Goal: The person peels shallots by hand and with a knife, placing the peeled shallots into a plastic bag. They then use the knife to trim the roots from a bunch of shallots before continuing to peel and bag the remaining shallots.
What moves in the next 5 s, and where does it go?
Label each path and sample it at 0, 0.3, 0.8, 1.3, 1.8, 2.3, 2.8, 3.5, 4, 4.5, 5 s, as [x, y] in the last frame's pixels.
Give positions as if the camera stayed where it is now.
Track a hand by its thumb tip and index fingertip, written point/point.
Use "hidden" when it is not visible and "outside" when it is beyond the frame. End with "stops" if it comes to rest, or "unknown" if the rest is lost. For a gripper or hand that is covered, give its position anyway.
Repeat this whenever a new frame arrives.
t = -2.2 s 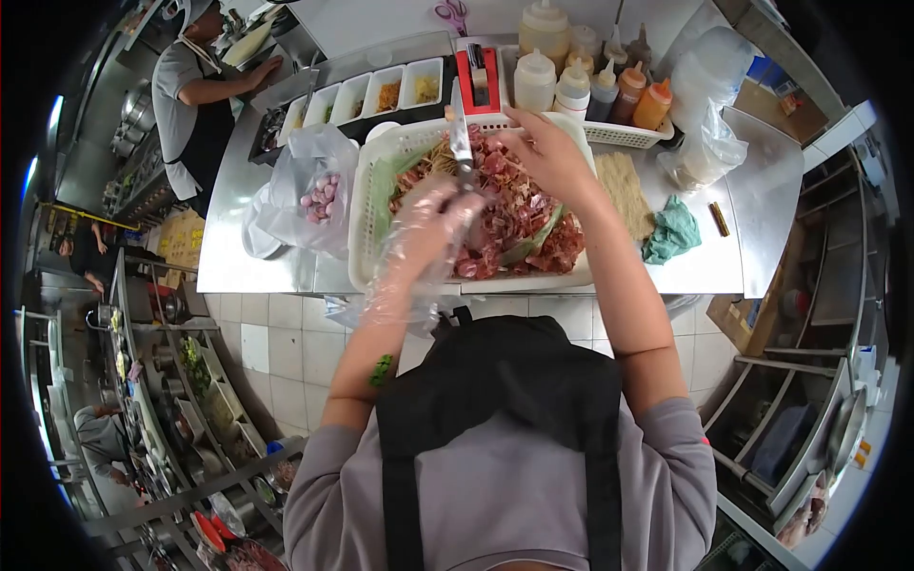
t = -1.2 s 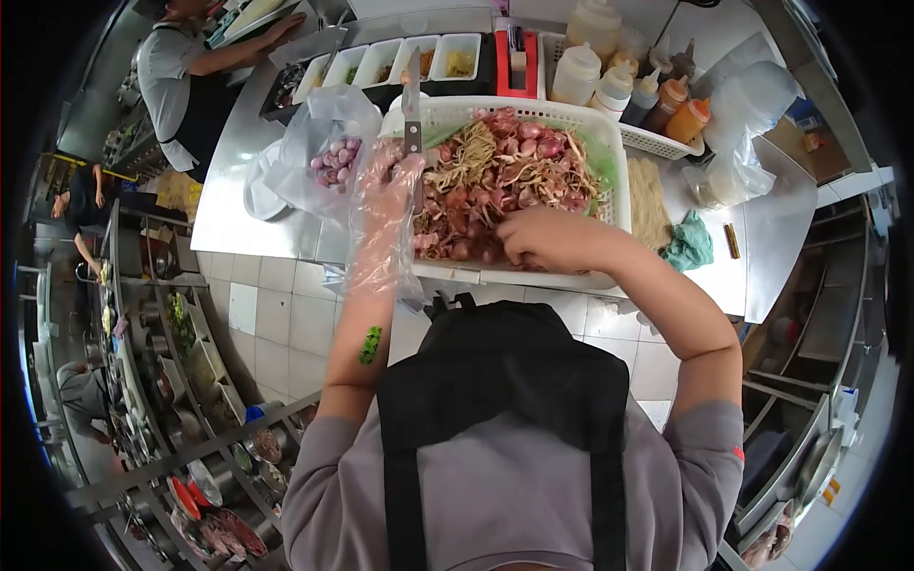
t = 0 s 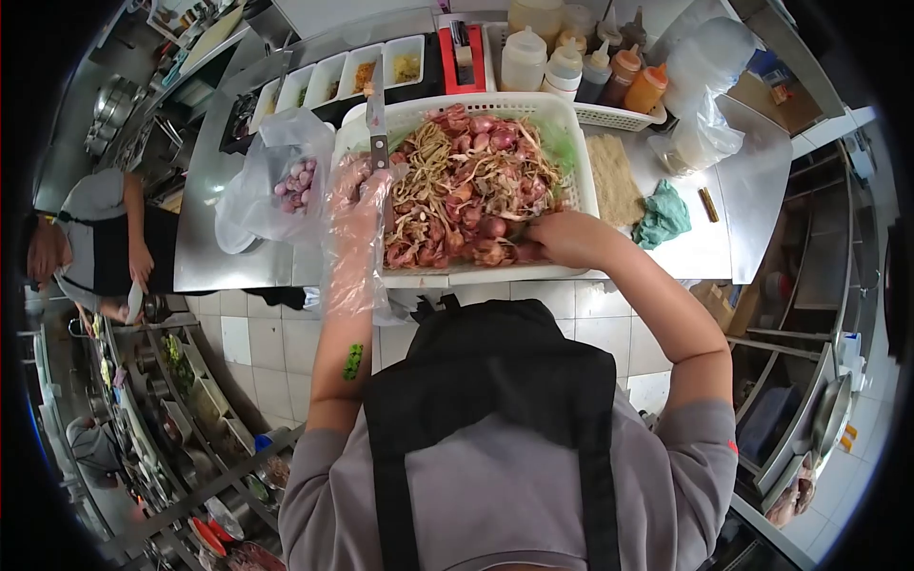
small knife with wooden handle: [377, 136] [385, 134] [384, 134] [538, 105] [473, 153] [465, 161] [465, 156] [474, 150] [460, 173] [484, 155] [473, 168]
single purple shallot: hidden hidden hidden [456, 148] [445, 146] [444, 150] [447, 160] [445, 155] [440, 169] [458, 161] [453, 169]
left hand: [386, 175]/[382, 168] [388, 174]/[380, 166] [390, 178]/[387, 175] [462, 174]/[464, 149] [433, 155]/[440, 135] [431, 156]/[435, 141] [449, 166]/[447, 148] [434, 162]/[435, 139] [444, 166]/[444, 146] [463, 172]/[468, 144] [455, 166]/[458, 156]
right hand: [549, 252]/[546, 251] [551, 246]/[535, 246] [548, 258]/[541, 255] [515, 127]/[520, 101] [480, 164]/[472, 125] [468, 178]/[463, 138] [468, 172]/[467, 152] [473, 176]/[468, 150] [471, 184]/[460, 151] [476, 169]/[486, 165] [464, 178]/[476, 168]

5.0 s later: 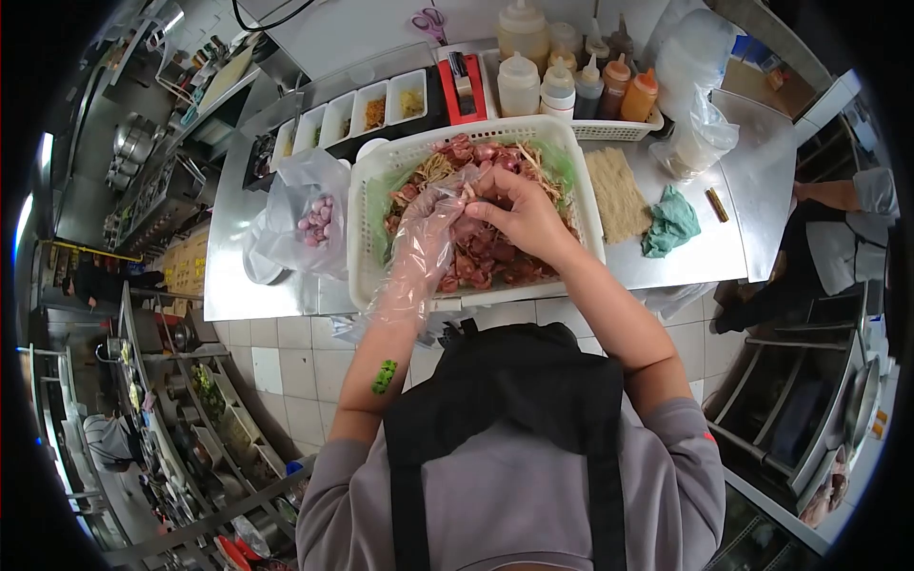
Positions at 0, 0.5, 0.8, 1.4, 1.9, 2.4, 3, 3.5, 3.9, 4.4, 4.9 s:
small knife with wooden handle: [473, 194] [480, 176] [465, 191] [470, 186] [464, 194] [474, 184] [473, 197] [472, 199] [472, 190] [466, 203] [470, 197]
single purple shallot: [456, 197] [452, 196] [440, 185] [442, 187] [442, 188] [455, 194] [453, 201] [455, 194] [459, 199] [446, 193] [453, 201]
left hand: [457, 194]/[461, 184] [461, 201]/[464, 176] [443, 195]/[436, 171] [447, 196]/[440, 167] [447, 199]/[443, 174] [462, 197]/[460, 172] [454, 202]/[454, 183] [451, 198]/[450, 176] [457, 200]/[456, 185] [446, 197]/[445, 181] [455, 199]/[454, 177]
right hand: [465, 204]/[476, 194] [489, 185]/[492, 186] [478, 203]/[468, 163] [475, 198]/[465, 174] [474, 211]/[456, 181] [481, 195]/[472, 172] [475, 210]/[473, 195] [482, 208]/[473, 186] [478, 204]/[477, 190] [476, 217]/[465, 187] [479, 206]/[469, 186]

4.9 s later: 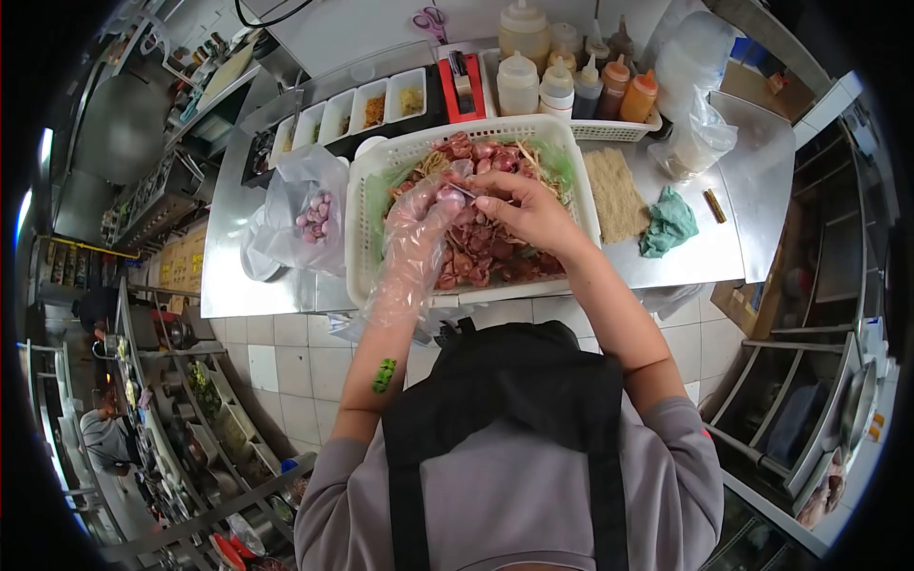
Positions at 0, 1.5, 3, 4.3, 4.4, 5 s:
small knife with wooden handle: [468, 194] [476, 187] [483, 177] [462, 194] stops
single purple shallot: [451, 198] [457, 197] [436, 187] [443, 194] stops
left hand: [454, 196]/[453, 174] [463, 211]/[454, 187] [425, 186]/[432, 171] [436, 196]/[439, 178] stops
right hand: [478, 203]/[467, 184] [482, 200]/[470, 178] [487, 193]/[481, 164] [471, 204]/[462, 181] stops

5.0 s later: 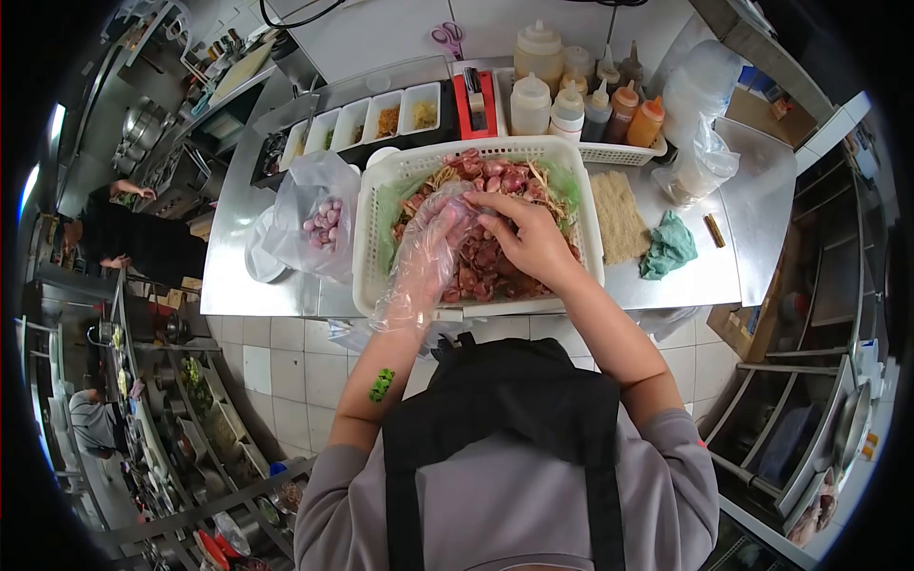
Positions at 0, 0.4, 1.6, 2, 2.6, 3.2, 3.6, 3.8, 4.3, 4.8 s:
small knife with wooden handle: [474, 207] [489, 204] [496, 198] [474, 214] [480, 206] [476, 215] [482, 206] [488, 207] [476, 214] [490, 202]
left hand: [449, 212]/[448, 196] [453, 212]/[450, 196] [449, 211]/[447, 190] [447, 213]/[447, 192] [454, 213]/[452, 190] [454, 215]/[448, 192] [466, 213]/[461, 193] [462, 210]/[457, 191] [460, 214]/[454, 197] [468, 218]/[459, 192]

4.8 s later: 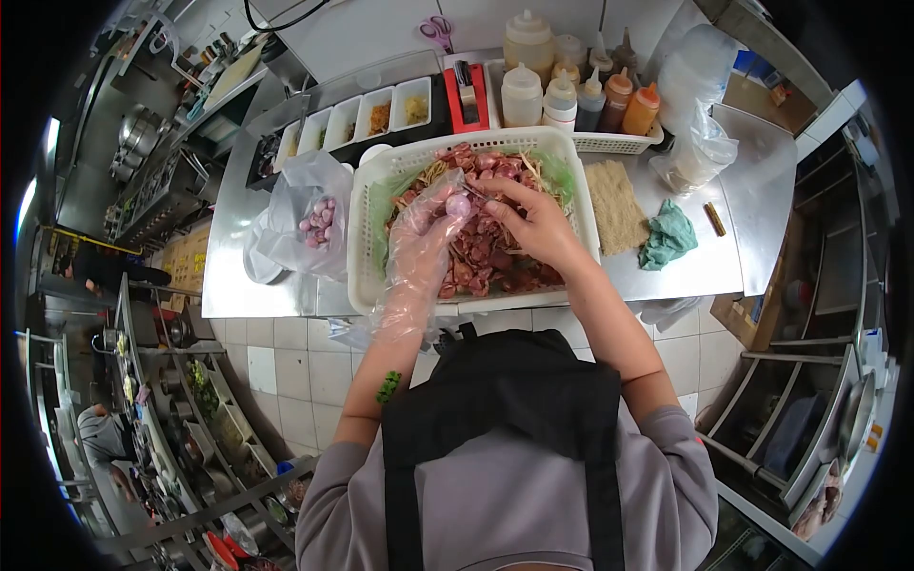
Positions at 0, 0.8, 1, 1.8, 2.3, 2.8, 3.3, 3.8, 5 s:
small knife with wooden handle: [480, 196] [473, 200] [483, 192] [483, 197] [484, 192] [460, 214] [460, 212] [491, 187] [496, 200]
single purple shallot: [458, 207] [450, 207] [446, 205] [459, 200] [448, 204] [441, 201] [440, 207] [449, 208] hidden
left hand: [459, 213]/[449, 187] [453, 212]/[442, 184] [450, 207]/[438, 177] [452, 211]/[448, 188] [448, 202]/[445, 185] [414, 203]/[441, 192] [425, 208]/[447, 197] [439, 211]/[447, 192] [407, 238]/[415, 234]
right hand: [489, 208]/[477, 185] [482, 218]/[471, 193] [490, 208]/[482, 183] [485, 212]/[474, 190] [488, 207]/[479, 185] [467, 227]/[452, 194] [470, 224]/[455, 200] [495, 201]/[488, 180] [497, 208]/[500, 188]

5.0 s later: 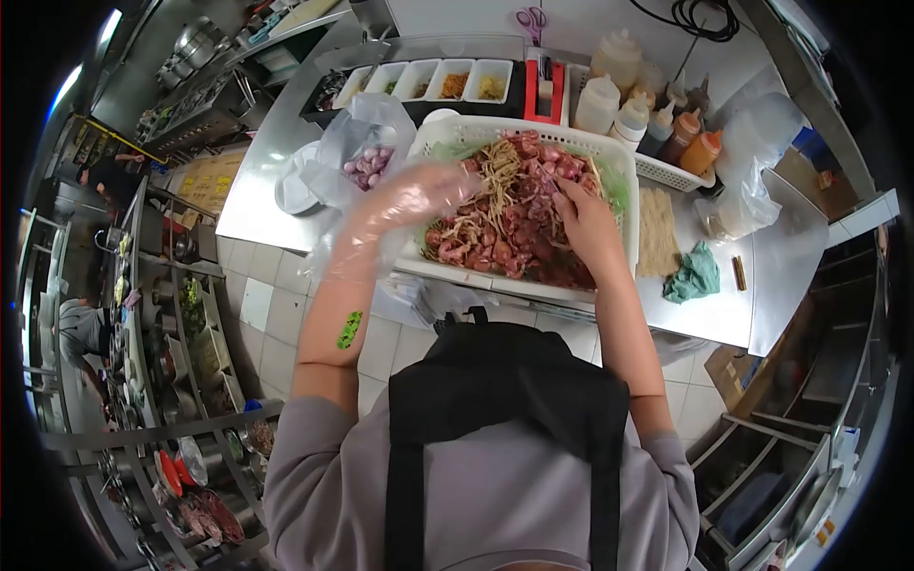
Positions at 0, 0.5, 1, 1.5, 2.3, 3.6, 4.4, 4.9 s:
small knife with wooden handle: [557, 191] [561, 197] [567, 178] [584, 176] [585, 168] [599, 170] [666, 245] [606, 221]
bunch of shallots with dried stalks: [486, 197] [494, 200] [491, 187] [498, 200] [505, 193] [487, 158] [484, 146] [498, 212]
left hand: [473, 198]/[476, 198] [462, 239]/[471, 200] [505, 268]/[505, 206] [494, 204]/[507, 191] [504, 175]/[493, 150] [481, 118]/[462, 99] [472, 94]/[458, 62] [511, 155]/[508, 128]
right hand: [557, 198]/[562, 182] [556, 199]/[562, 184] [570, 185]/[576, 179] [582, 178]/[585, 172] [586, 177]/[591, 167] [596, 184]/[596, 165] [596, 217]/[581, 197] [614, 201]/[604, 177]

